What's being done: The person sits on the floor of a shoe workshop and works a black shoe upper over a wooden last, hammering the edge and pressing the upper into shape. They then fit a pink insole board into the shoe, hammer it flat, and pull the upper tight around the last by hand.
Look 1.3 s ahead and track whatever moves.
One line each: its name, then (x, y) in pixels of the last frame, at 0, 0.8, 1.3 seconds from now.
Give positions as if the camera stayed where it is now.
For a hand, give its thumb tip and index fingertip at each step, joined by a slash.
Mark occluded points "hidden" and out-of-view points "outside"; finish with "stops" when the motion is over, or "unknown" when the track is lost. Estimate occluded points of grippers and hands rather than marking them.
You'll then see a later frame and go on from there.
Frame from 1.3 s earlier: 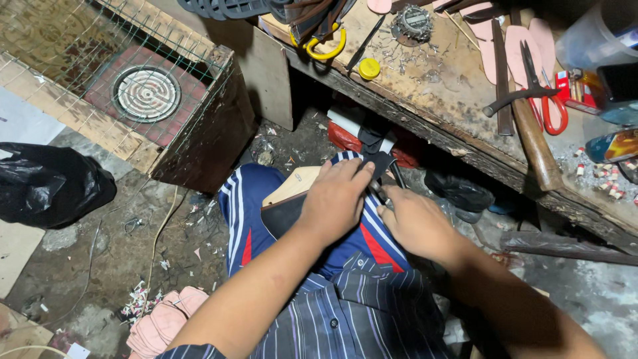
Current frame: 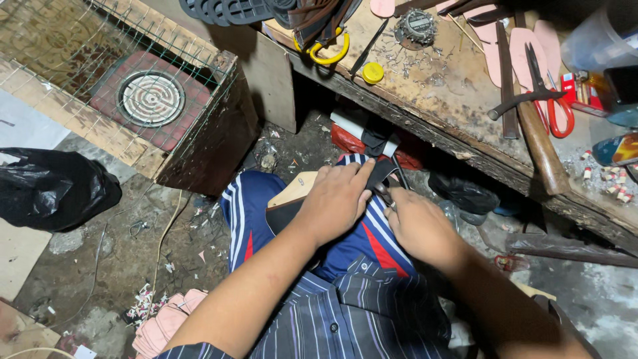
left hand: (367, 195)/(369, 160) (361, 196)/(380, 161) (363, 203)/(382, 168)
right hand: (386, 209)/(391, 195) (382, 207)/(388, 178) (379, 208)/(380, 196)

